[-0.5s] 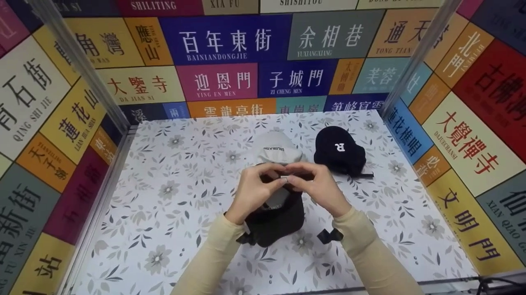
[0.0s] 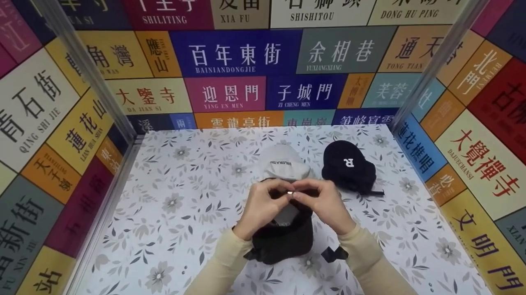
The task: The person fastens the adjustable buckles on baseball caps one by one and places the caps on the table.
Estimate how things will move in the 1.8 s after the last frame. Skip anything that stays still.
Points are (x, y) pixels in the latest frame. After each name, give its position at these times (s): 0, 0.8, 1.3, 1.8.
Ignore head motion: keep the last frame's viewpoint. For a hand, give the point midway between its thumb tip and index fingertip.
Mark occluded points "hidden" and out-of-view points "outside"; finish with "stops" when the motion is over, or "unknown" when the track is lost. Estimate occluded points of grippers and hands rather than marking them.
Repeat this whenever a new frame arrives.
dark brown baseball cap: (283, 231) (273, 201) (277, 211) (268, 191)
left hand: (296, 188) (298, 199) (278, 175) (272, 172)
right hand: (298, 186) (281, 179) (285, 188) (302, 174)

